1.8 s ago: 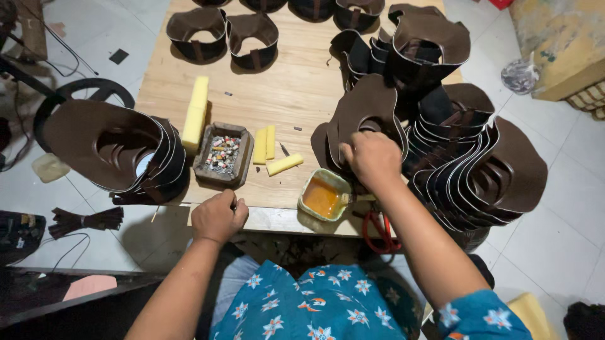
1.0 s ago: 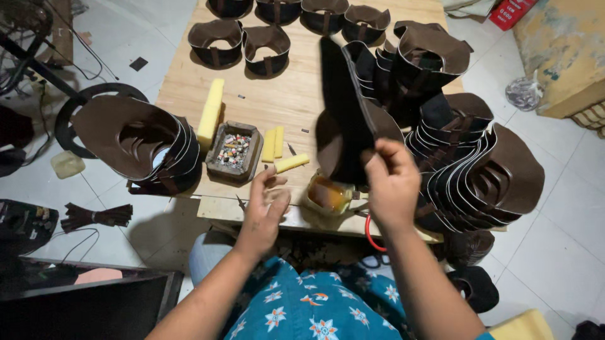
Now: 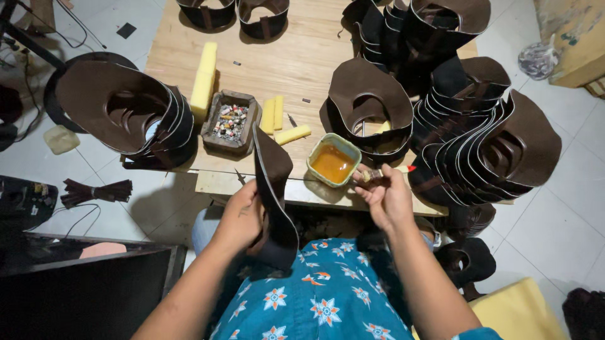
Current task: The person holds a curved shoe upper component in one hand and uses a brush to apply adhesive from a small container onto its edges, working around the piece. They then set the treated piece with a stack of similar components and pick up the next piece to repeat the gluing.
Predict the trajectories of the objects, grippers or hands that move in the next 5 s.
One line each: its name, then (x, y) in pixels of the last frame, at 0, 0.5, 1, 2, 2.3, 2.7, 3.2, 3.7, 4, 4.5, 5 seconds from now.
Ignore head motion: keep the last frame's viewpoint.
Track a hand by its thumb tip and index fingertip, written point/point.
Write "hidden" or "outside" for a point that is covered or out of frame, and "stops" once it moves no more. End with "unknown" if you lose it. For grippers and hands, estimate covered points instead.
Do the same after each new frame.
brown and black shoe upper: (274, 198) (260, 190) (259, 179) (279, 188) (280, 198) (284, 258) (285, 205) (283, 200) (268, 199) (257, 186) (269, 179)
glue brush with red-tipped handle: (384, 172) (356, 160) (373, 170) (343, 191) (345, 192) (356, 160) (371, 164) (354, 178) (352, 184) (338, 196) (352, 180)
left hand: (264, 190)/(274, 187) (272, 191)/(267, 192) (283, 184)/(276, 196) (296, 182)/(301, 174) (293, 190)/(297, 182) (303, 211)/(299, 192) (289, 198)/(292, 197) (294, 199)/(297, 194) (298, 197)/(303, 193) (298, 188)/(305, 191) (295, 187)/(302, 181)
right hand: (385, 168)/(369, 167) (347, 164)/(352, 158) (361, 177)/(358, 175) (331, 201)/(333, 193) (330, 200)/(334, 190) (348, 165)/(354, 157) (360, 169)/(365, 164) (338, 186)/(337, 177) (335, 194)/(336, 183) (327, 204)/(331, 193) (342, 182)/(346, 171)

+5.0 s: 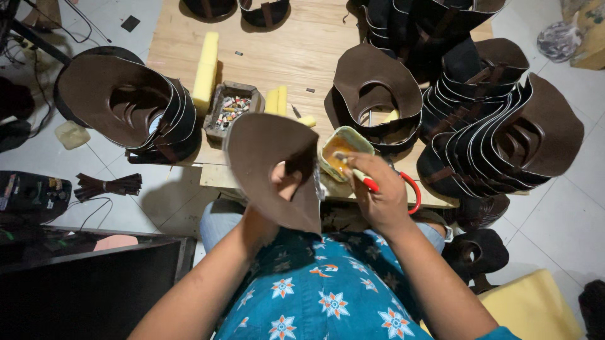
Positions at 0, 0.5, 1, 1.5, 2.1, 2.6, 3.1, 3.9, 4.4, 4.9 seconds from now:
brown and black shoe upper: (274, 172) (278, 171) (289, 178) (278, 195) (281, 174) (250, 203) (256, 221) (270, 232) (303, 217) (285, 223)
glue brush with red-tipped handle: (357, 173) (356, 185) (347, 196) (353, 195) (374, 171) (373, 172) (359, 187) (348, 198) (355, 157) (379, 172)
left hand: (300, 179)/(307, 174) (307, 185)/(316, 181) (305, 184)/(305, 173) (312, 188)/(312, 166) (309, 198)/(319, 177) (303, 217)/(320, 201) (302, 222)/(315, 204) (307, 226)/(310, 187) (292, 181)/(286, 165) (292, 186)/(290, 176)
right hand: (348, 174)/(352, 163) (344, 189)/(345, 176) (336, 202)/(338, 190) (340, 203)/(342, 192) (364, 173)/(365, 158) (362, 171)/(365, 159) (346, 194)/(347, 180) (334, 202)/(336, 187) (349, 160)/(352, 152) (363, 177)/(362, 167)

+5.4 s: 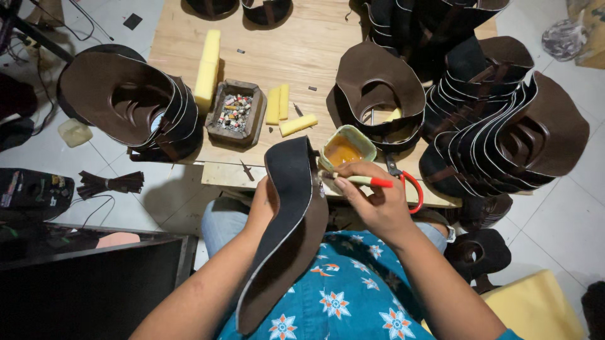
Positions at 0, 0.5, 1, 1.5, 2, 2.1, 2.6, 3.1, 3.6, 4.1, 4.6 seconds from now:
brown and black shoe upper: (288, 227) (293, 222) (297, 208) (285, 198) (305, 188) (303, 188) (286, 193) (297, 194) (281, 188) (283, 184) (275, 186)
glue brush with red-tipped handle: (355, 178) (358, 182) (363, 174) (365, 174) (364, 153) (369, 155) (386, 165) (370, 156) (366, 177) (365, 170) (368, 175)
left hand: (299, 187)/(302, 179) (272, 162)/(290, 155) (308, 193)/(311, 162) (296, 178)/(291, 170) (290, 174)/(289, 151) (286, 169)/(285, 145) (299, 171)/(292, 169) (309, 172)/(304, 168) (303, 187)/(306, 175) (305, 179)/(309, 168) (303, 178)/(308, 188)
right hand: (340, 187)/(341, 177) (343, 189)/(343, 182) (347, 182)/(347, 173) (350, 181)/(348, 174) (356, 156)/(355, 146) (360, 159)/(362, 149) (374, 168)/(373, 158) (357, 159)/(356, 151) (354, 182)/(353, 174) (350, 172)/(349, 166) (358, 177)/(355, 171)

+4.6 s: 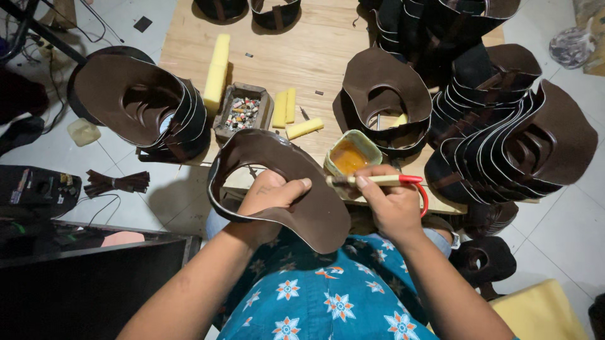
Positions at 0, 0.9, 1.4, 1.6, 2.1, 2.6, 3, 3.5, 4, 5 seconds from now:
brown and black shoe upper: (281, 189) (273, 220) (281, 227) (279, 233) (279, 250) (286, 245) (283, 242) (287, 239) (293, 234) (297, 220)
glue brush with red-tipped handle: (373, 179) (361, 162) (384, 175) (389, 177) (387, 179) (385, 169) (387, 174) (386, 172) (376, 163) (394, 170)
left hand: (308, 181)/(314, 191) (288, 182)/(289, 204) (304, 200)/(301, 214) (304, 200)/(311, 214) (302, 207)/(315, 187) (312, 199)/(324, 183) (313, 193)/(325, 180) (313, 189)/(329, 180) (301, 183)/(302, 160) (319, 196)/(330, 187)
right hand: (363, 181)/(360, 175) (352, 164)/(358, 158) (373, 177)/(370, 170) (372, 178)/(369, 171) (374, 180)/(374, 173) (374, 169)/(372, 161) (373, 173)/(375, 167) (371, 173)/(372, 166) (366, 166)/(370, 160) (379, 166)/(376, 161)

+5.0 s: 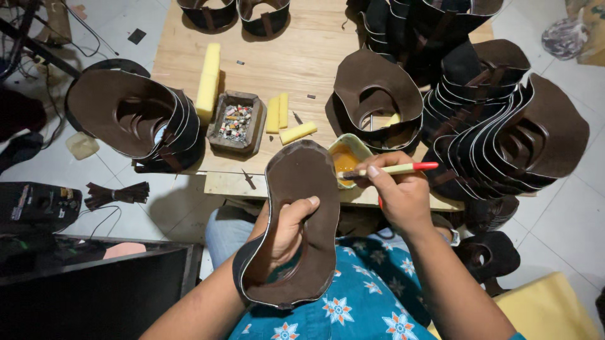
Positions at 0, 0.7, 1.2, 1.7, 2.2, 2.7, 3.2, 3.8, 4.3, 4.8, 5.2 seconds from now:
brown and black shoe upper: (293, 225) (295, 224) (291, 201) (296, 206) (294, 204) (296, 211) (288, 192) (275, 188) (281, 187) (284, 185) (288, 190)
glue brush with red-tipped handle: (388, 170) (386, 181) (385, 175) (392, 177) (380, 200) (379, 187) (381, 185) (368, 200) (392, 182) (378, 196) (376, 208)
left hand: (313, 200)/(325, 190) (313, 231)/(320, 219) (318, 205)/(316, 196) (322, 210)/(326, 200) (311, 199)/(310, 193) (315, 206)/(318, 196) (305, 203)/(297, 202) (308, 194)/(310, 169) (311, 194)/(312, 178) (315, 194)/(318, 170) (315, 200)/(317, 179)
right hand: (372, 167)/(370, 163) (373, 181)/(374, 174) (372, 175)/(369, 169) (371, 176)/(368, 169) (362, 204)/(359, 198) (361, 189)/(356, 179) (367, 183)/(363, 175) (354, 202)/(351, 193) (379, 182)/(373, 170) (365, 198)/(357, 188) (358, 210)/(354, 201)

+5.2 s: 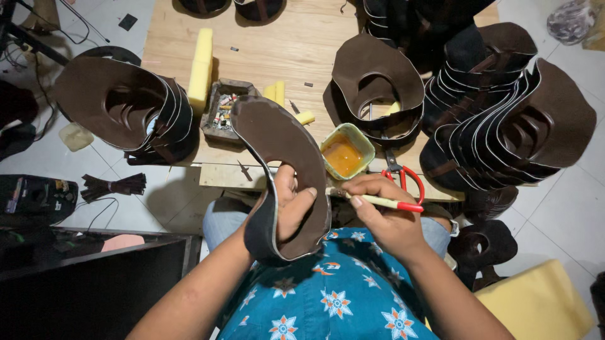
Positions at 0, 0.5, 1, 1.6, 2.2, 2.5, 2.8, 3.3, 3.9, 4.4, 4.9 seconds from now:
brown and black shoe upper: (285, 181) (289, 188) (287, 185) (288, 187) (261, 167) (262, 171) (282, 175) (330, 63) outside outside outside
glue brush with red-tipped handle: (375, 200) (379, 177) (367, 210) (374, 189) (384, 164) (381, 165) (381, 165) hidden hidden hidden hidden
left hand: (313, 192)/(315, 170) (320, 206)/(328, 177) (310, 185)/(301, 166) (309, 195)/(305, 182) (273, 157)/(272, 152) (276, 156)/(271, 163) (298, 175)/(297, 166) (256, 151)/(249, 158) (269, 175)/(255, 178) (271, 181)/(258, 182) (270, 173)/(256, 172)
right hand: (357, 202)/(353, 193) (363, 179)/(358, 167) (351, 212)/(350, 201) (356, 191)/(354, 177) (396, 154)/(381, 161) (345, 222)/(342, 185) (341, 227)/(328, 178) (363, 111)/(365, 97) outside (298, 7)/outside (262, 59)/(263, 56)

